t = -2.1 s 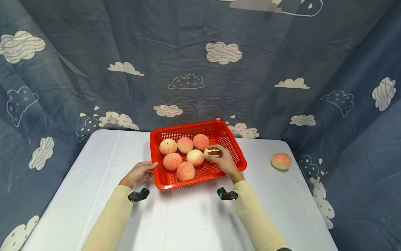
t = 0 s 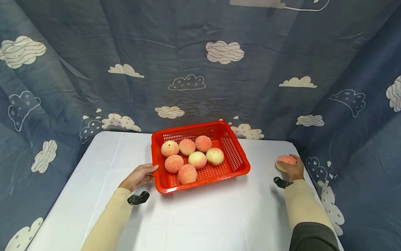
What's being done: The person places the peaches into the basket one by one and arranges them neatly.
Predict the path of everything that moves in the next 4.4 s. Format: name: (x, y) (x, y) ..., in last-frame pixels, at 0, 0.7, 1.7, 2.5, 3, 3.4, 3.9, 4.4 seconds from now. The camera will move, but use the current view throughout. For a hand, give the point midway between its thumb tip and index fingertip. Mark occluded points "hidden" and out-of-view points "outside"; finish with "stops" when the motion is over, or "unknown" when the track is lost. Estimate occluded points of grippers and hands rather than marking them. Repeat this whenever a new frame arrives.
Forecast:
pink and yellow peach: (286, 163) (280, 164) (256, 152) (220, 159) (211, 167) (210, 169) stops
right hand: (289, 158) (284, 158) (262, 146) (224, 156) (215, 165) stops

